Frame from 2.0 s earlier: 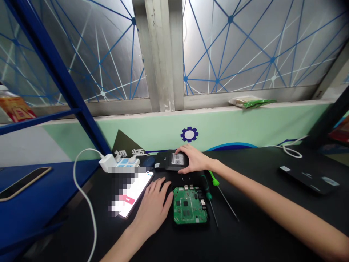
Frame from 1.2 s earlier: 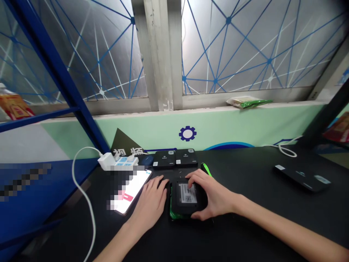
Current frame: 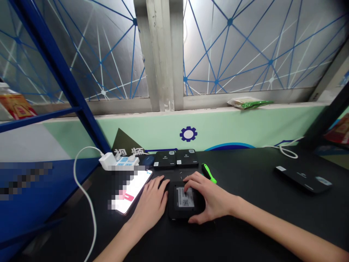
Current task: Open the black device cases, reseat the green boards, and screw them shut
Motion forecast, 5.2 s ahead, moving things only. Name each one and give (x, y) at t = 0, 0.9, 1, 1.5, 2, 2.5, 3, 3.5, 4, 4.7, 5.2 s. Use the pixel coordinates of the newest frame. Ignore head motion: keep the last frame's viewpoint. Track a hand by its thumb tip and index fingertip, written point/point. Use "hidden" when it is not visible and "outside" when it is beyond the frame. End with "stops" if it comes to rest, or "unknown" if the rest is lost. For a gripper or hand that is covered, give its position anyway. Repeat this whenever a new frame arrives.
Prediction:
lime green and black screwdriver: (214, 181) (214, 181) (214, 181) (214, 181) (214, 181) (214, 181) (214, 181) (214, 181) (216, 180) (224, 158) (217, 165)
left hand: (165, 191)/(170, 181) (165, 191)/(170, 182) (165, 191)/(170, 181) (165, 191)/(170, 182) (164, 191)/(169, 182) (166, 192)/(170, 182) (165, 190)/(170, 182) (168, 187)/(172, 184) (174, 194)/(173, 181) stops
right hand: (194, 227)/(186, 195) (192, 225)/(180, 191) (192, 223)/(180, 192) (188, 217)/(178, 196) (188, 216)/(178, 198) (188, 215)/(178, 199) (188, 213)/(178, 195) (210, 170)/(220, 177) (209, 174)/(219, 179) (219, 154)/(219, 156) (211, 158)/(209, 164)

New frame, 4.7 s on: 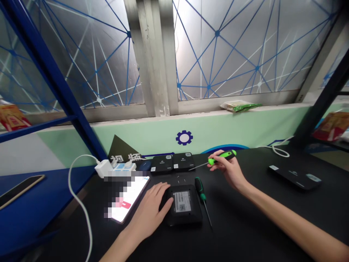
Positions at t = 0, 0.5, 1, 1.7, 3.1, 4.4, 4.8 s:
lime green and black screwdriver: (212, 162) (204, 169) (200, 172) (203, 172) (202, 169) (202, 175) (202, 175)
left hand: (171, 199)/(171, 185) (172, 199)/(171, 186) (172, 199)/(171, 186) (173, 202)/(173, 189) (174, 199)/(171, 185) (175, 211)/(179, 193) (183, 212)/(179, 190)
right hand: (213, 156)/(213, 158) (206, 161)/(205, 167) (200, 167)/(200, 171) (203, 165)/(204, 171) (203, 164)/(202, 167) (203, 165)/(204, 172) (203, 165)/(205, 172)

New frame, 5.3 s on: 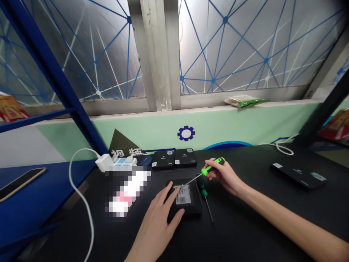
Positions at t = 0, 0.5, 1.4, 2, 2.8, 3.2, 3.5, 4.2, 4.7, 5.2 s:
lime green and black screwdriver: (205, 172) (205, 171) (201, 171) (199, 174) (207, 169) (207, 169) (208, 169) (214, 166) (215, 164) (203, 175)
right hand: (206, 161)/(208, 168) (206, 161)/(208, 168) (204, 164)/(204, 167) (203, 166)/(204, 170) (209, 160)/(211, 164) (209, 160)/(211, 165) (210, 159)/(212, 163) (216, 154)/(218, 160) (217, 153)/(220, 160) (206, 163)/(207, 170)

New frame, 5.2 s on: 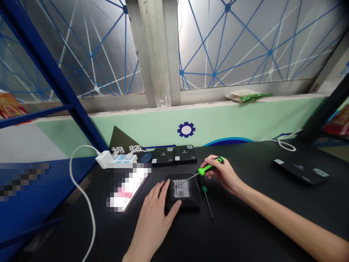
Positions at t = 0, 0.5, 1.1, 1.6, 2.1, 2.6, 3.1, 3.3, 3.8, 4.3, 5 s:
black device case cover with white label: (182, 192) (180, 190) (180, 190) (180, 189) (181, 189) (180, 189) (181, 184) (180, 184) (179, 183) (178, 186) (179, 186)
lime green and black screwdriver: (202, 171) (210, 167) (210, 170) (210, 171) (208, 173) (209, 171) (201, 165) (202, 164) (193, 156) (185, 152) (186, 154)
dark green and black screwdriver: (204, 189) (204, 189) (204, 189) (204, 189) (204, 189) (204, 189) (207, 189) (211, 191) stops
left hand: (177, 201)/(168, 181) (174, 198)/(167, 181) (174, 197)/(168, 181) (174, 198)/(169, 181) (174, 198)/(172, 182) (181, 207)/(187, 199) (176, 200)/(180, 195) (172, 196)/(175, 193) (172, 193)/(174, 184) (167, 192)/(169, 179) (171, 195)/(171, 179)
right hand: (205, 159)/(207, 166) (212, 152)/(214, 160) (211, 155)/(212, 162) (210, 155)/(213, 163) (208, 157)/(211, 166) (210, 155)/(212, 164) (205, 158)/(205, 163) (206, 157)/(206, 162) (190, 142)/(196, 151) (175, 152)/(180, 154) (181, 163)/(181, 167)

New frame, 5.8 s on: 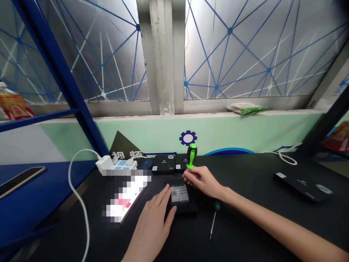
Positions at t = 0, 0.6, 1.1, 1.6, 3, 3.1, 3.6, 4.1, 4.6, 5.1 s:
dark green and black screwdriver: (217, 206) (217, 206) (217, 206) (217, 206) (201, 181) (200, 178) (192, 173) stops
right hand: (185, 174)/(184, 180) (185, 174)/(184, 177) (187, 174)/(183, 174) (189, 180)/(186, 173) (204, 182)/(199, 180) (202, 179)/(197, 177) (191, 176)/(187, 173) (192, 175)/(188, 177) (188, 176)/(185, 178) (188, 175)/(185, 175)

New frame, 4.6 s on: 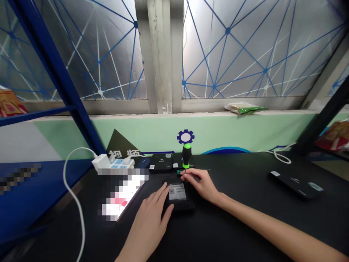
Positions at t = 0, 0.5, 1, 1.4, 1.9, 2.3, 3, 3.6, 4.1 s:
lime green and black screwdriver: (186, 165) (187, 163) (188, 162) (189, 163) (188, 163) (189, 163) (187, 164) (190, 163) (198, 160)
right hand: (185, 175)/(182, 176) (185, 174)/(182, 174) (186, 173)/(184, 175) (187, 172)/(183, 173) (186, 173)/(185, 174) (186, 173)/(186, 174) (185, 175)/(185, 174) (188, 173)/(184, 172) (192, 171)/(192, 170)

